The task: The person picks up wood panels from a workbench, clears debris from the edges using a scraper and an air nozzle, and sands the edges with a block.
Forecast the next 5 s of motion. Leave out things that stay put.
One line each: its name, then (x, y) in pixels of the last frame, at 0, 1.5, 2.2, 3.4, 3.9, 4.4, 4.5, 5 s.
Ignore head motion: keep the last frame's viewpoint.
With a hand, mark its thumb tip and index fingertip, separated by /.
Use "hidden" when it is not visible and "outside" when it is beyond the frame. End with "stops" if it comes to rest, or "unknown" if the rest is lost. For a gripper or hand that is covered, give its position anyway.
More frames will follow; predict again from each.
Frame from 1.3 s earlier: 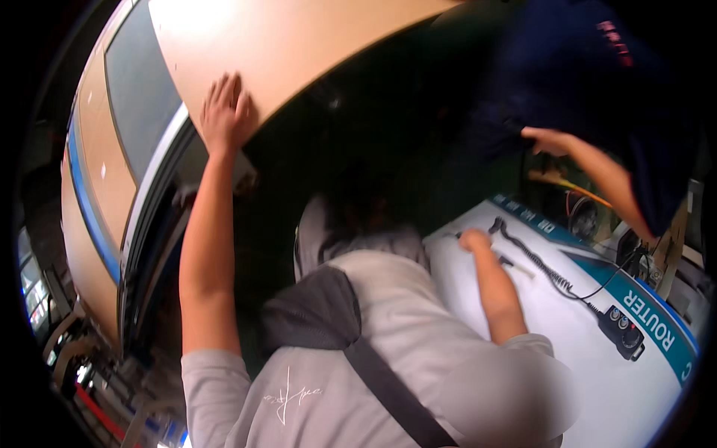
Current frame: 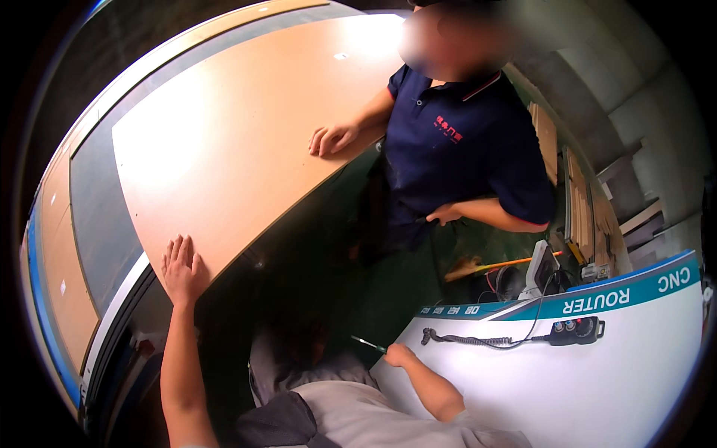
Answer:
green air blow gun: (385, 352) hidden (567, 290) (236, 348) (230, 355) (116, 250) (122, 242) (129, 259)
left hand: (195, 256)/(186, 236) (194, 249)/(185, 232) (194, 255)/(187, 242) (190, 265)/(194, 250) (104, 358)/(103, 350) (80, 329)/(77, 320) stops

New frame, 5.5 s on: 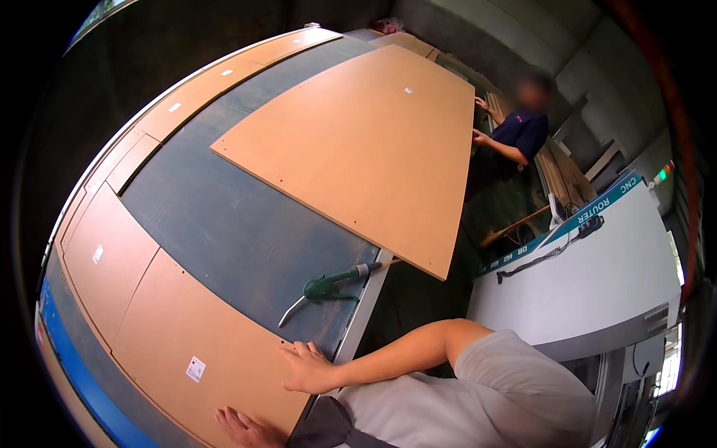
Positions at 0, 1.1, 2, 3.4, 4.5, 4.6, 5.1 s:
small wood panel with white label: (202, 361) (207, 360) (246, 322) (248, 328) (263, 331) stops
left hand: (237, 415)/(226, 409) (230, 423)/(216, 416) (243, 385)/(212, 379) (252, 396)/(254, 402) (250, 405)/(256, 419) stops
right hand: (287, 386)/(282, 346) (284, 327)/(293, 334) (333, 261)/(346, 266) (349, 292)/(342, 270) (335, 303)/(354, 297) (334, 306)/(352, 301) (337, 312)/(355, 307)

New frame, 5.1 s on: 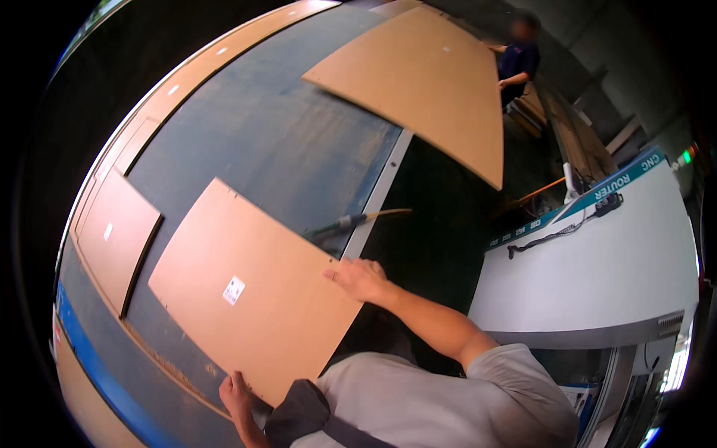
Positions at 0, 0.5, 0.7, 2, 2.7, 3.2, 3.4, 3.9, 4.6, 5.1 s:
green air blow gun: (329, 228) (329, 228) (329, 228) (329, 228) (329, 202) (207, 258) (236, 384) (233, 271) (252, 255) (283, 343)
small wood panel with white label: (249, 293) (251, 300) (251, 297) (193, 307) (183, 307) (189, 315) (186, 300) (189, 311) (206, 306) (201, 302)
left hand: (234, 371)/(239, 383) (235, 369)/(246, 379) (235, 366)/(247, 376) (120, 329)/(127, 336) (161, 370)/(140, 302) (206, 383)/(169, 370) (188, 372)/(178, 368) (194, 369)/(188, 365) (214, 372)/(205, 370) (206, 376)/(196, 372)
right hand: (324, 272)/(346, 270) (330, 267)/(354, 267) (331, 266)/(353, 266) (288, 305)/(309, 315) (321, 227)/(327, 218) (227, 265)/(197, 253) (256, 358)/(214, 359) (250, 301)/(232, 284) (293, 276)/(234, 265) (335, 345)/(269, 347)

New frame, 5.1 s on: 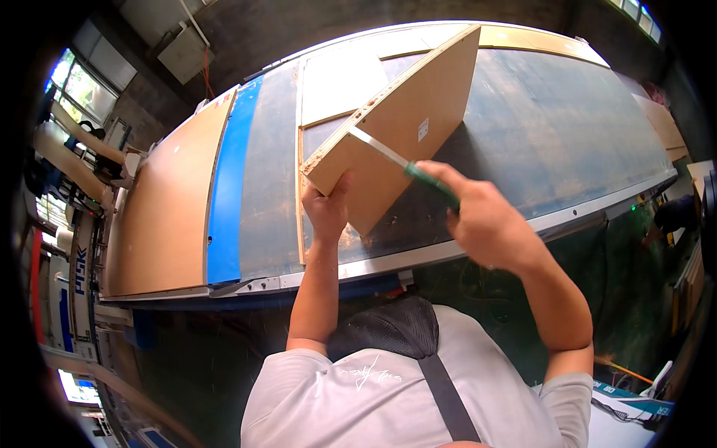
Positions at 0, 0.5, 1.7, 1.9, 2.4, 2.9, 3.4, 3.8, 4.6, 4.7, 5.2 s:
green air blow gun: (431, 183) (364, 205) (420, 152) (449, 167) (444, 180) (426, 138) (431, 160) (431, 153) (435, 149) (435, 150) (436, 157)
small wood panel with white label: (398, 137) (392, 125) (417, 129) (424, 131) (424, 132) (416, 123) (401, 122) (401, 120) (387, 120) (392, 119) (395, 119)
left hand: (347, 172)/(342, 166) (287, 151)/(307, 144) (350, 134)/(346, 118) (361, 145)/(361, 136) (357, 138)/(347, 139) (347, 137)/(341, 133) (331, 97)/(329, 113) (327, 94)/(316, 106) (311, 94)/(314, 102) (314, 96)/(317, 102) (323, 91)/(319, 99)
right hand: (457, 217)/(422, 174) (404, 224)/(375, 183) (449, 175)/(428, 147) (465, 191)/(452, 162) (463, 207)/(453, 174) (453, 172)/(442, 154) (462, 185)/(443, 159) (454, 183)/(445, 165) (460, 173)/(442, 152) (454, 173)/(441, 149) (453, 178)/(441, 152)

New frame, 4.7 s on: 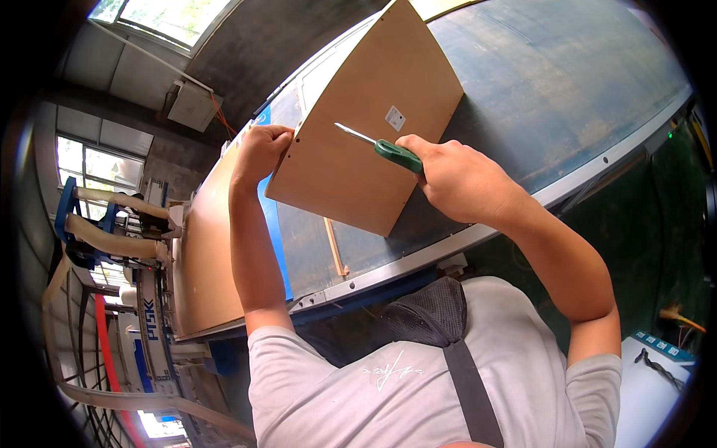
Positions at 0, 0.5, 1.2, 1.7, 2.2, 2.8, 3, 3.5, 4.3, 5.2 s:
green air blow gun: (399, 156) (399, 163) (409, 177) (474, 196) (500, 211) (507, 223) (509, 225) (510, 230) (526, 228) (491, 221)
small wood panel with white label: (371, 125) (373, 126) (381, 120) (376, 123) (375, 121) (380, 121) (379, 123) (384, 122) (374, 137) (376, 142)
left hand: (289, 134)/(296, 136) (292, 128)/(295, 134) (287, 119)/(294, 130) (283, 118)/(287, 128) (278, 114)/(279, 121) (282, 113)/(279, 125) (281, 114)/(277, 126) (284, 114)/(281, 124) (293, 118)/(298, 125) (312, 116)/(319, 120)
right hand: (429, 171)/(413, 147) (427, 178)/(412, 151) (443, 202)/(429, 180) (495, 221)/(480, 192) (513, 236)/(504, 206) (516, 247)/(511, 217) (515, 250)/(512, 220) (518, 252)/(511, 223) (522, 244)/(521, 215) (489, 239)/(480, 205)

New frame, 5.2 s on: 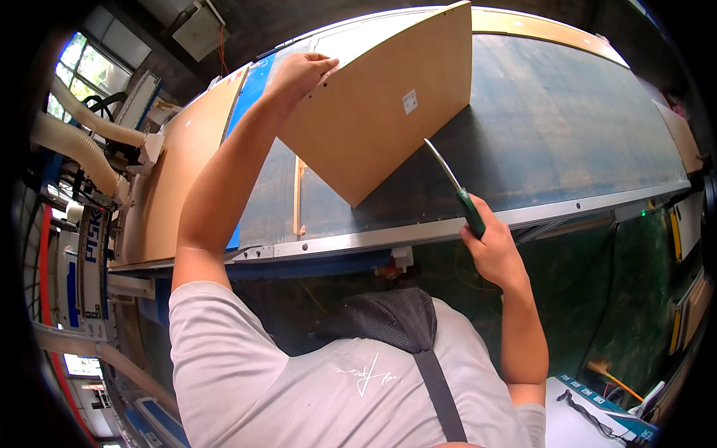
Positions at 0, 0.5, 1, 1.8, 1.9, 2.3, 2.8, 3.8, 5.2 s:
green air blow gun: (472, 213) (507, 155) (502, 227) hidden hidden hidden hidden (630, 345) (546, 333)
small wood panel with white label: (384, 110) (382, 99) (390, 100) (375, 100) (376, 99) (368, 94) (369, 97) (379, 96) (403, 99)
left hand: (336, 64)/(340, 70) (332, 61)/(325, 78) (321, 61)/(323, 74) (295, 68)/(295, 78) (297, 68)/(297, 78) (288, 55)/(287, 65) (290, 53)/(285, 69) (313, 77)/(314, 75) (319, 59)/(339, 68)
right hand: (465, 228)/(465, 195) (500, 170)/(514, 147) (489, 236)/(490, 219) unknown

